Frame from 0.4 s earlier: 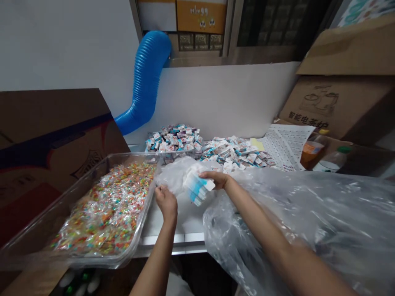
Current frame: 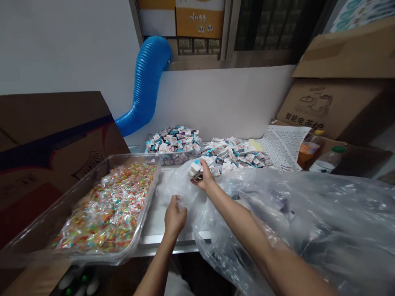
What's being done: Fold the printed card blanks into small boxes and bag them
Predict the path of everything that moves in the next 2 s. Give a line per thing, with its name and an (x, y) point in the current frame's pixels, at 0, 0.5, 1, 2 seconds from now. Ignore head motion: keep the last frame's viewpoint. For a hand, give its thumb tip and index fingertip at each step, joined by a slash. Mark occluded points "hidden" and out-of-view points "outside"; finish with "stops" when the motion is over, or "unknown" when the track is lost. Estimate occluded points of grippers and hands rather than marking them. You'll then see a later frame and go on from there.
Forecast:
blue and white card stack: (196, 170) (192, 178) (186, 188) (186, 188)
blue and white card stack: hidden hidden (241, 198) (247, 210)
small translucent plastic bag: (179, 186) (175, 190) (179, 194) (179, 196)
left hand: (183, 208)/(181, 200) (184, 198)/(176, 196) (163, 192)/(163, 194) (207, 210)/(197, 194)
right hand: (197, 162)/(192, 168) (179, 185)/(181, 185) (227, 222)/(216, 228) (272, 233)/(244, 208)

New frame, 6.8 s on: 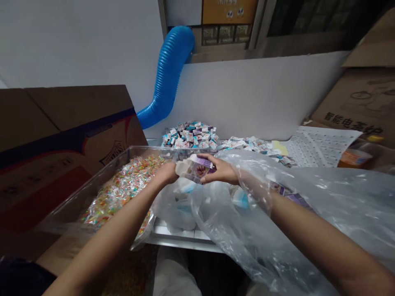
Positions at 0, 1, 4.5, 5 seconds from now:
purple and white card stack: (196, 168) (189, 178) (199, 180) hidden
purple and white card stack: (291, 197) (291, 197) (209, 146) (194, 187)
small translucent plastic bag: (178, 201) (181, 201) (192, 188) (176, 197)
large clear plastic bag: (290, 226) (301, 227) (299, 214) (296, 225)
left hand: (182, 172)/(177, 175) (179, 176)/(173, 162) (195, 189)/(188, 176) (169, 173)/(173, 170)
right hand: (203, 180)/(199, 155) (189, 191)/(191, 175) (212, 150)/(210, 136) (193, 183)/(191, 178)

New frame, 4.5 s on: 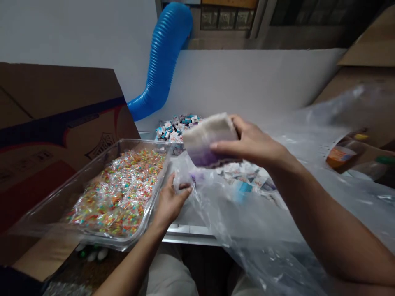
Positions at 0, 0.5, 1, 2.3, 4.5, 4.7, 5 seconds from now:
purple and white card stack: (210, 141) (191, 184) hidden (193, 184) stops
blue and white card stack: (242, 191) (242, 191) (242, 191) (234, 189) (295, 206) (298, 255) (216, 156)
small translucent plastic bag: (188, 185) (171, 196) (178, 195) (184, 191) (184, 192) (184, 192) (180, 192)
large clear plastic bag: (296, 210) (289, 219) (292, 221) (310, 261) (306, 237) (286, 221) (289, 221)
left hand: (192, 186)/(184, 172) (164, 171)/(168, 166) (170, 168)/(175, 174) (187, 158)/(181, 159) (248, 237)/(252, 234) (203, 154)/(208, 158) unknown
right hand: (213, 146)/(210, 130) (190, 180)/(187, 174) (170, 193)/(172, 173) (233, 201)/(228, 180) (298, 219)/(277, 199) (344, 280)/(264, 234) (222, 162)/(206, 161)

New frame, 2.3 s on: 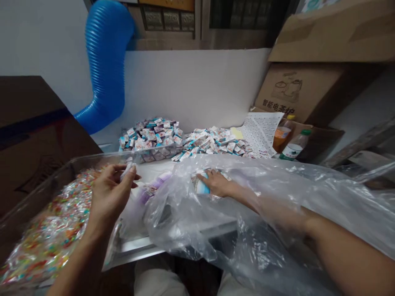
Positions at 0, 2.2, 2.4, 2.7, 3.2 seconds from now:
blue and white card stack: (204, 183) (231, 189) (216, 235) (163, 159) (144, 170)
large clear plastic bag: (272, 226) (260, 209) (242, 200) (239, 202) (235, 191)
left hand: (139, 166)/(135, 168) (205, 227)/(212, 222) (147, 161)/(158, 162) unknown
right hand: (205, 195)/(199, 176) (236, 198)/(223, 185) (252, 242)/(201, 223) (168, 163)/(160, 165) (147, 171)/(141, 163)

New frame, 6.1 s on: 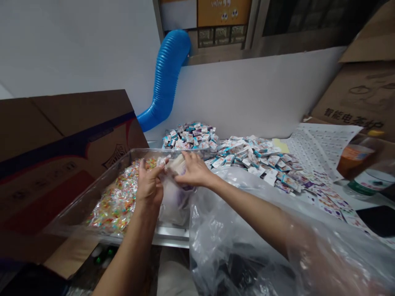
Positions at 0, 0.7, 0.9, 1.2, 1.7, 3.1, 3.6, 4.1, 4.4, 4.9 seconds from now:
blue and white card stack: (192, 168) (192, 168) (192, 168) (192, 168) (221, 183) hidden (241, 202) stops
purple and white card stack: (179, 169) (188, 183) (188, 183) (188, 183) (191, 188) hidden hidden hidden hidden hidden
small translucent plastic bag: (176, 197) (181, 198) (181, 199) (182, 197) (204, 194) (220, 218) (222, 214) (221, 215) (226, 216) (230, 216)
large clear plastic bag: (272, 238) (340, 281) stops
left hand: (167, 165)/(149, 156) (178, 164)/(162, 148) (176, 164)/(163, 148) (175, 162)/(164, 150) (161, 151)/(156, 142) (231, 189)/(226, 175) (231, 178)/(223, 189) (227, 188)/(231, 184) (220, 185)/(227, 184) (214, 196)/(213, 203)
right hand: (176, 177)/(182, 150) (202, 174)/(203, 169) (206, 179)/(208, 178) (211, 160)/(211, 165) (251, 139)/(261, 142) (222, 175)/(222, 180) (226, 170)/(220, 172) (230, 177)/(222, 175) (225, 180)/(213, 182) (237, 180)/(239, 181)

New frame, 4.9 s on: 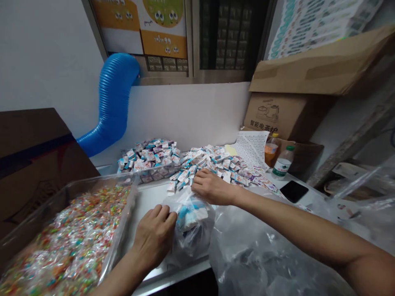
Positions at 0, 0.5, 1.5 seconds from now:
small translucent plastic bag: (190, 229) (182, 229) (185, 230)
left hand: (173, 213)/(174, 221) (184, 198)/(182, 201) (186, 202)/(177, 202)
right hand: (194, 190)/(197, 190) (183, 195)/(184, 198) (188, 204)/(178, 195)

